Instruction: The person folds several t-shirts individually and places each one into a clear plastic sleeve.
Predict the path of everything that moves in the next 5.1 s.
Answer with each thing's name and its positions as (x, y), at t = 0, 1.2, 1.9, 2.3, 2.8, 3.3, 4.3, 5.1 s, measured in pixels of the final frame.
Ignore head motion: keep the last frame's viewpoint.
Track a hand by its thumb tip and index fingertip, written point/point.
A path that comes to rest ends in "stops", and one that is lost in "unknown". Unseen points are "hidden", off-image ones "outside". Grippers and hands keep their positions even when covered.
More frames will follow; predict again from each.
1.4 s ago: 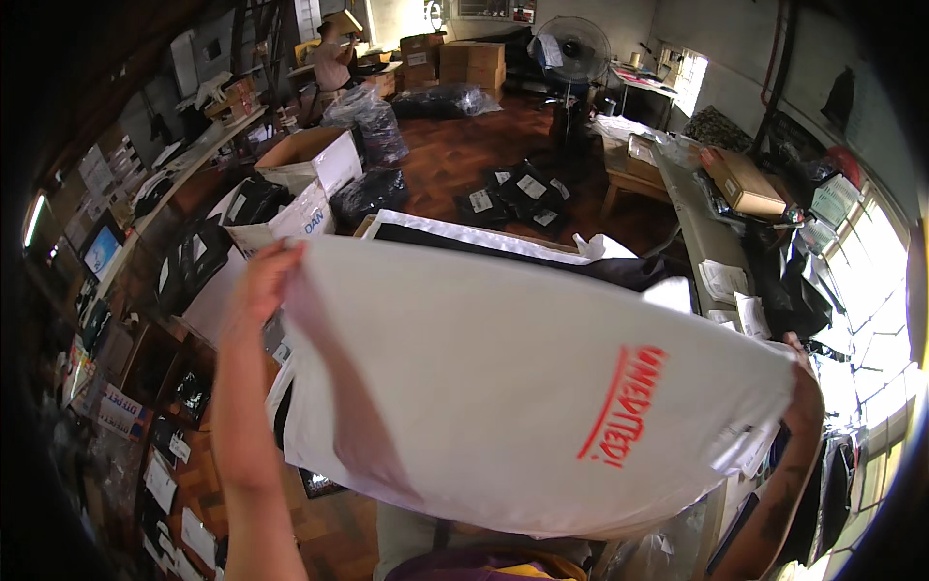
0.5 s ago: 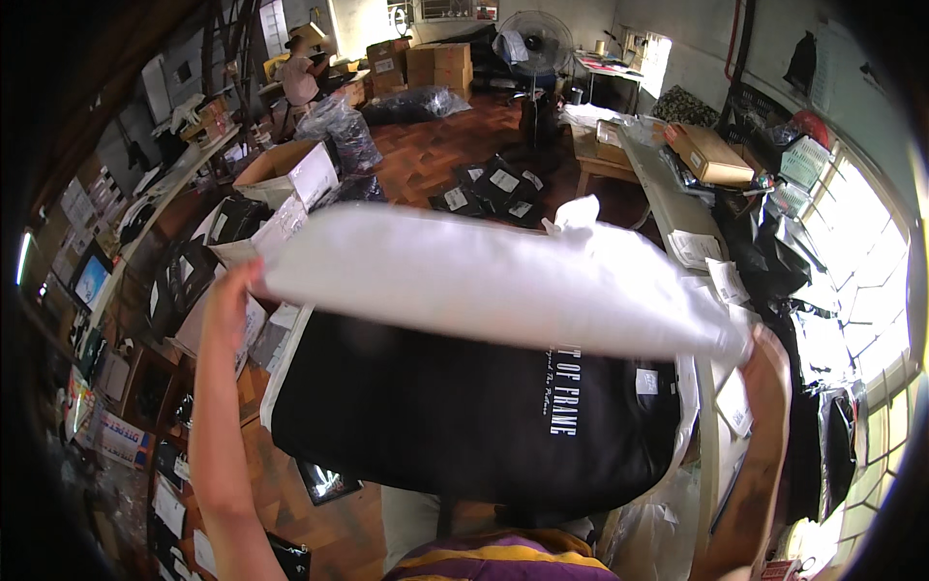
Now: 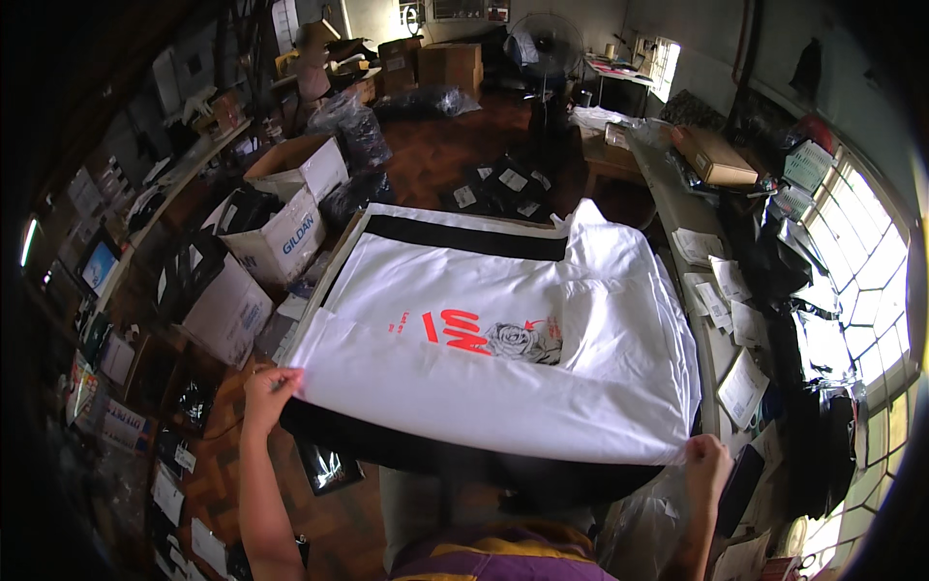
white t-shirt with red print: (501, 349) (511, 352) (505, 389) (499, 384) (504, 388) (484, 386) (529, 392) (537, 372)
left hand: (296, 383)/(295, 373) (391, 264)/(396, 244) (300, 353)/(313, 326) (587, 406)/(591, 376) (355, 324)/(343, 295) (315, 348)/(286, 347) (400, 373)/(406, 358) (513, 284)/(521, 274)
right hand: (692, 445)/(694, 445) (644, 261)/(646, 274) (684, 390)/(689, 378) (677, 425)/(680, 414) (589, 400)/(601, 361) (560, 390)/(586, 352) (453, 386)/(480, 361) (593, 376)/(566, 373)

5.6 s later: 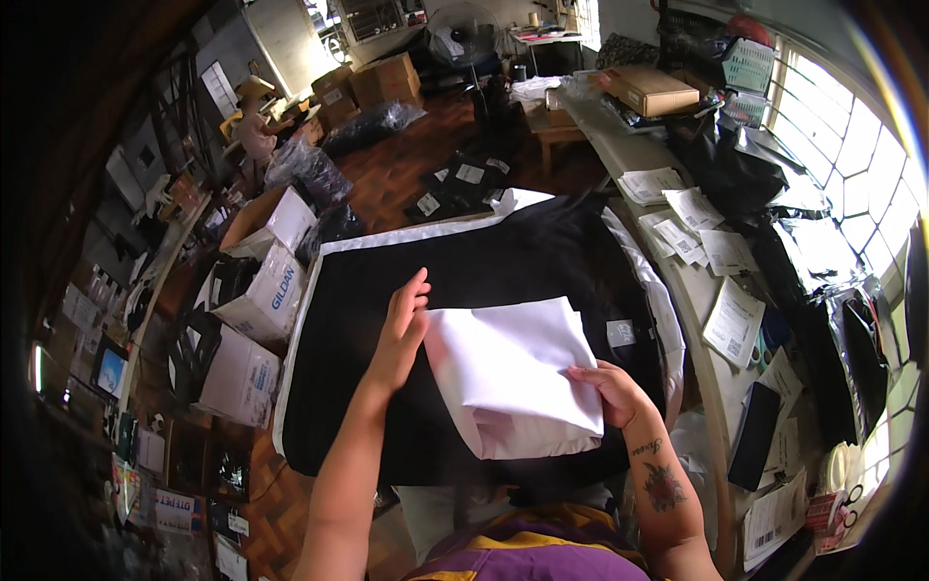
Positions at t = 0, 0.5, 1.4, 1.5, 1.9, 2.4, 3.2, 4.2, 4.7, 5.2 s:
white t-shirt with red print: (515, 378) (500, 385) (511, 390) (511, 389) (511, 390) (505, 388) (476, 404) (226, 325) (338, 390) (331, 396)
clear plastic sleeve: hidden hidden hidden hidden hidden hidden hidden hidden (743, 241) (506, 303)
left hand: (440, 322)/(425, 278) (422, 465)/(445, 438) (505, 346)/(483, 306) (502, 346)/(479, 306) (493, 358)/(467, 321) (458, 465)/(464, 431) (434, 346)/(422, 327) (243, 343)/(226, 320) (414, 392)/(389, 351) (413, 405)/(397, 369)
right hand: (570, 367)/(563, 367) (570, 383)/(575, 359) (560, 326)/(583, 310) (557, 319)/(582, 303) (525, 385)/(539, 337) (601, 443)/(588, 420) (778, 277)/(773, 254) (849, 466)/(852, 461) (778, 284)/(775, 263) (472, 355)/(466, 327)

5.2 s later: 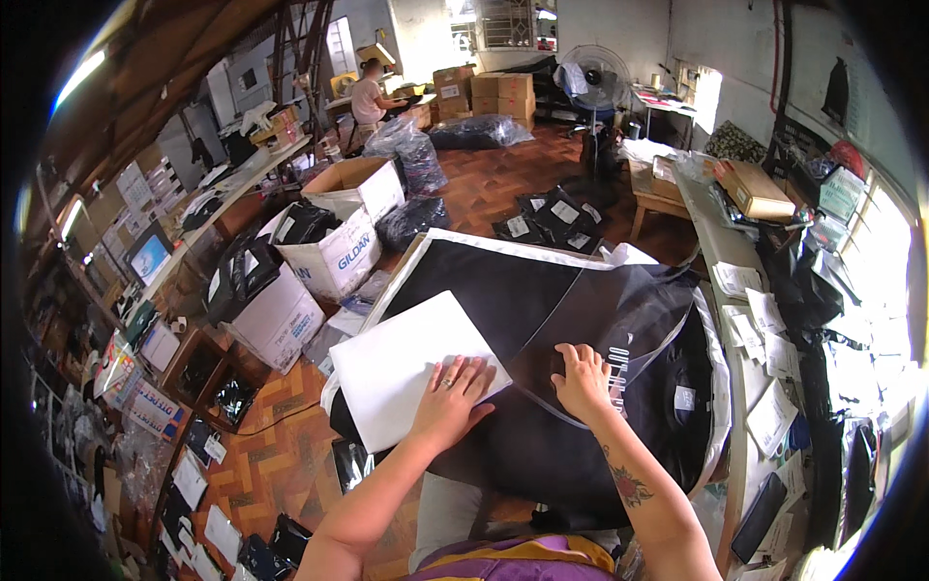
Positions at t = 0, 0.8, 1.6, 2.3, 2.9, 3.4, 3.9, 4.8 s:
white t-shirt with red print: (414, 369) (487, 406) (503, 391) (537, 398) (534, 407) (541, 396) (538, 393) (546, 342)
clear plastic sleeve: (602, 341) (604, 335) (619, 325) (605, 331) (564, 322) (546, 352) (542, 374) (539, 364)
left hand: (490, 404)/(489, 366) (543, 468)/(561, 442) (588, 404)/(598, 379) (525, 320)/(510, 302) (490, 360)/(491, 354) (489, 378)/(486, 363) (470, 385)/(480, 384) (442, 391)/(441, 395)
right hand: (556, 378)/(560, 351) (575, 378)/(575, 372) (603, 395)/(617, 354) (602, 392)/(639, 373) (597, 381)/(602, 393) (599, 386)/(600, 395) (609, 392)/(600, 410) (613, 438)/(600, 446)

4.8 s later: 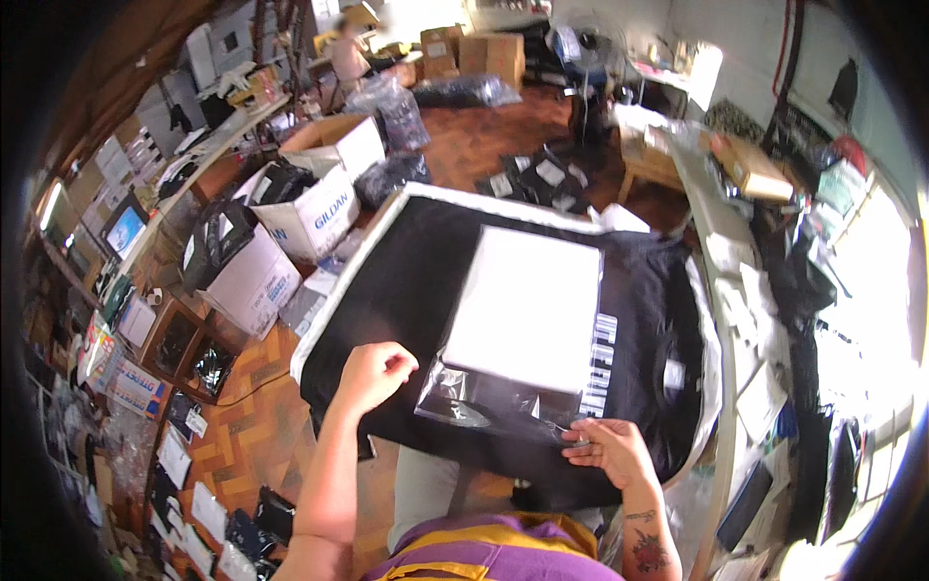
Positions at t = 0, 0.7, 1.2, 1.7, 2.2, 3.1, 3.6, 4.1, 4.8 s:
white t-shirt with red print: (525, 308) (524, 311) (531, 345) (528, 380) (465, 396) (328, 431) (324, 437) stops
clear plastic sleeve: (518, 331) (516, 335) (525, 372) (528, 380) (465, 396) (328, 431) (324, 437) stops
small white label: (674, 375) (674, 375) (674, 375) (674, 375) (674, 375) (676, 376) (573, 524) (634, 526) hidden
left hand: (414, 360)/(414, 364) (564, 451)/(565, 441) (348, 394)/(338, 379) (438, 423)/(438, 432) (379, 394)/(370, 386) (369, 445)/(362, 452) (570, 469)/(589, 424) (666, 490)/(684, 479) (655, 503)/(674, 475)
right hand: (596, 414)/(582, 422) (588, 431)/(577, 441) (610, 471)/(618, 451) (602, 444)/(601, 455) (627, 428)/(635, 441) (692, 375)/(693, 376) (595, 511)/(596, 509) (632, 529)/(634, 526) (668, 544)/(674, 540)

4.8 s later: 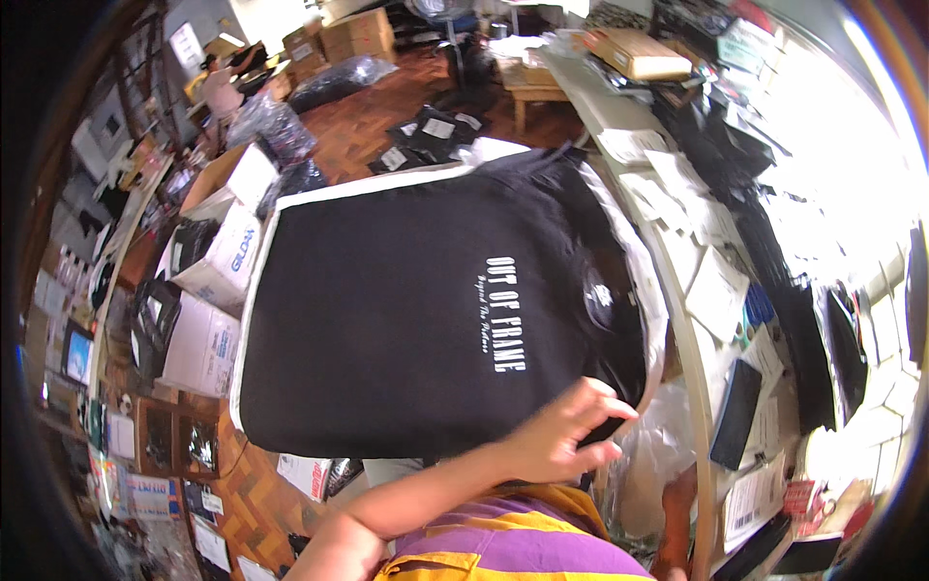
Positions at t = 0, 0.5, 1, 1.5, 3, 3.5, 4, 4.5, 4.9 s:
black "Out of Frame" t-shirt: (436, 320) (440, 322) (441, 322) (422, 290) (434, 311) (444, 305) (431, 317) (431, 323) (433, 344)
left hand: (617, 454)/(633, 415) (281, 277)/(266, 278) (276, 262)/(260, 257) (185, 202)/(191, 198) (325, 315)/(321, 303) (518, 260)/(518, 256) (438, 269)/(452, 258) (274, 271)/(266, 267) (288, 349)/(291, 322)
right hand: (675, 464)/(681, 458) (640, 281)/(636, 265) (626, 208)/(625, 212) (681, 145)/(671, 141) (603, 292)/(610, 283) (584, 258)/(590, 236) (593, 219)/(587, 208) (610, 193)/(606, 193) (612, 289)/(621, 276)

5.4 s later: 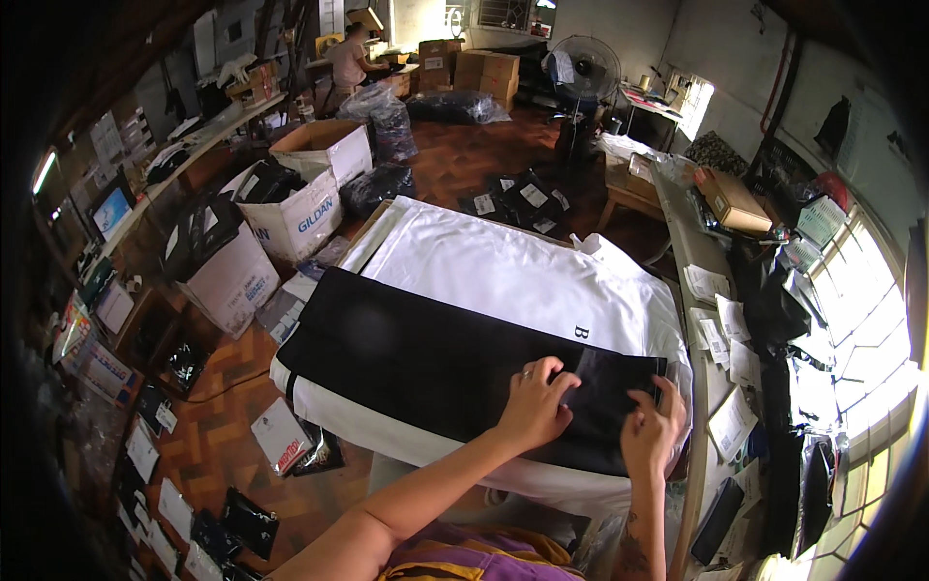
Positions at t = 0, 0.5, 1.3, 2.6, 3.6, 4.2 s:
black "Out of Frame" t-shirt: (472, 370) (471, 379) (480, 378) (521, 388) (602, 399) (600, 413)
left hand: (568, 404)/(576, 385) (316, 310)/(297, 305) (322, 307)/(304, 312) (392, 329)/(406, 310) (566, 434)/(599, 394) (615, 368)/(602, 326)
right hand: (636, 413)/(636, 392) (555, 390)/(565, 353) (487, 397)/(489, 372) (435, 353)/(452, 341) (655, 400)/(647, 391) (644, 390)/(665, 360)

